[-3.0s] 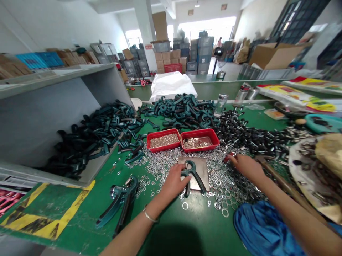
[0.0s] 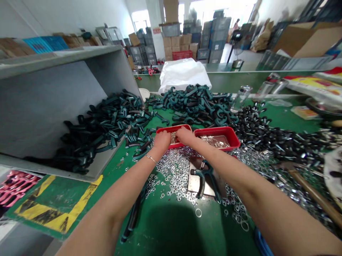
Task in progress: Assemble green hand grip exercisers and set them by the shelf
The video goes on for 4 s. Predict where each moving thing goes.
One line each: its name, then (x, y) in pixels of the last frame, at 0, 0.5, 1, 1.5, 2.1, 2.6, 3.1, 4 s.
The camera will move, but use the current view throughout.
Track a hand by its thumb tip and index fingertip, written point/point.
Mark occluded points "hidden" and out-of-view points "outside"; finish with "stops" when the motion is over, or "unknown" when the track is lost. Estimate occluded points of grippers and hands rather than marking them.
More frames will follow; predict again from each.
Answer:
wooden-handled claw hammer: (309, 191) (309, 191) (309, 191) (309, 191) (309, 191) (316, 188) (324, 185) (237, 184)
left hand: (168, 136)/(168, 137) (171, 137)/(171, 138) (192, 196)/(193, 194) (196, 187)/(194, 184) (204, 170)/(203, 172) (207, 173)/(206, 173) (173, 137)/(173, 137) (196, 155)/(198, 158)
right hand: (178, 138)/(178, 139) (180, 134)/(177, 133) (216, 169)/(215, 170) (207, 172)/(206, 173) (211, 174)/(207, 173) unknown

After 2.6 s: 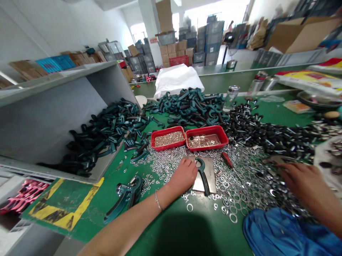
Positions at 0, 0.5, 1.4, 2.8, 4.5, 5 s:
wooden-handled claw hammer: (301, 178) (309, 176) (226, 179) (223, 162) (246, 192) (260, 197)
green hand grip exerciser: (200, 174) (197, 174) (197, 174) (199, 174) (129, 198) (129, 198)
left hand: (196, 170)/(197, 170) (166, 139)/(166, 139) (186, 154)/(188, 157) (198, 173)/(193, 167) (137, 162)/(138, 163) (142, 137)/(144, 142)

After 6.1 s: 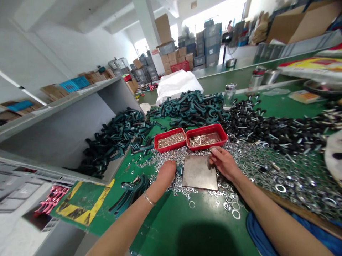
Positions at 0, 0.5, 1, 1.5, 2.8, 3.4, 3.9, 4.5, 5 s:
green and black T-shaped gripper handle: (179, 170) (173, 175) (180, 172) (190, 161) (184, 161) (194, 160) (189, 169) (191, 161) (194, 160)
small steel coil spring: (213, 151) (200, 182) (202, 169) (200, 157) (201, 155) (205, 154) (188, 151) (184, 150) (188, 151)
left hand: (170, 167)/(174, 167) (178, 176)/(176, 176) (183, 173)/(183, 173) (197, 157)/(197, 158) (189, 160)/(187, 155) (202, 160)/(199, 157) (189, 155)/(191, 159) (189, 148)/(193, 152) (192, 151)/(194, 152)
right hand: (213, 149)/(213, 151) (196, 182)/(196, 184) (200, 168)/(201, 168) (202, 155)/(202, 156) (200, 157)/(199, 153) (203, 154)/(202, 153) (208, 153)/(208, 155) (208, 151)/(208, 151) (195, 156)/(198, 158)

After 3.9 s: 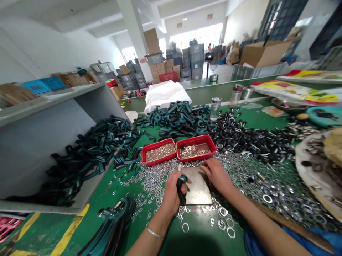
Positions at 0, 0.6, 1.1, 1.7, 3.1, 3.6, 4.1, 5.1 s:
wooden-handled claw hammer: (260, 208) (260, 208) (260, 208) (260, 208) (260, 208) (260, 208) (260, 208) (249, 203)
green and black T-shaped gripper handle: (181, 187) (183, 177) (186, 177) (183, 179) (188, 183) (187, 183) (189, 185) (188, 189)
small steel coil spring: (180, 167) (175, 165) (180, 166) (176, 165) (181, 166) (183, 169) (184, 174) (201, 185)
left hand: (181, 171)/(183, 175) (181, 164)/(184, 167) (184, 167)/(186, 167) (182, 165)/(185, 166) (186, 168)/(190, 170) (188, 170)/(190, 173) (187, 175)/(190, 175) (194, 150)/(194, 149)
right hand: (199, 167)/(200, 168) (200, 166)/(200, 165) (188, 173)/(190, 174) (204, 177)/(199, 171) (194, 180)/(197, 178) (192, 178)/(195, 195) (194, 188)/(198, 194) (229, 204)/(226, 210)

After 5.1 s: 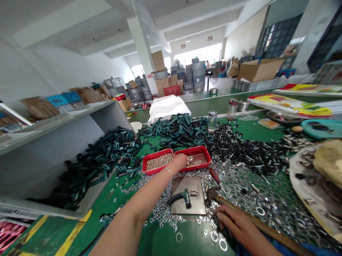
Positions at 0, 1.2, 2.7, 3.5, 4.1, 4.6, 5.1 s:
wooden-handled claw hammer: (240, 214) (225, 203) (230, 197) stops
green and black T-shaped gripper handle: (182, 197) (184, 198) (183, 192) (191, 194) (190, 197) (188, 215) (188, 210)
green hook-shaped gripper handle: (149, 144) (149, 144) (150, 149) (179, 194) (180, 194) (179, 206) (179, 202)
small steel coil spring: (194, 193) (191, 193) (194, 188) (190, 173) (189, 177) hidden hidden
left hand: (190, 160)/(190, 159) (189, 197)/(187, 186) (149, 144)/(151, 144) (180, 171)/(184, 177) (182, 175)/(184, 177) (183, 189)/(186, 186) (185, 185)/(190, 181)
right hand: (218, 212)/(216, 219) (220, 208)/(212, 191) (189, 183)/(190, 182) (189, 175)/(190, 179) (188, 177)/(190, 184) (182, 191)/(178, 189) (185, 189)/(184, 185)

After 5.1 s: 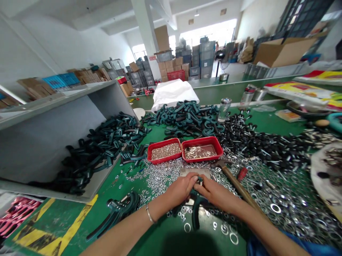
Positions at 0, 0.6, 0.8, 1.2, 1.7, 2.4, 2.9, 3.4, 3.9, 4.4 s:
wooden-handled claw hammer: (242, 191) (242, 191) (242, 191) (242, 191) (242, 191) (242, 191) (247, 197) (253, 213) (230, 222) (231, 193)
green and black T-shaped gripper handle: (197, 203) (196, 193) (196, 193) (196, 193) (196, 191) (197, 191) (198, 191) (203, 192) stops
green hook-shaped gripper handle: (188, 193) (188, 180) (188, 180) (188, 180) (192, 177) (196, 176) stops
left hand: (198, 178)/(201, 174) (193, 152)/(193, 154) (192, 150)/(193, 151) (194, 161)/(194, 160) (194, 178)/(192, 180) (196, 178)/(194, 179) (200, 182)/(197, 181) (204, 181)/(201, 174) stops
right hand: (197, 183)/(195, 178) (198, 150)/(199, 150) (197, 148)/(197, 148) (207, 146)/(210, 150) (205, 171)/(207, 175) (205, 174)/(204, 174) (232, 181)/(236, 180) (235, 196)/(235, 198) (221, 196)/(218, 200) (220, 189)/(225, 195)

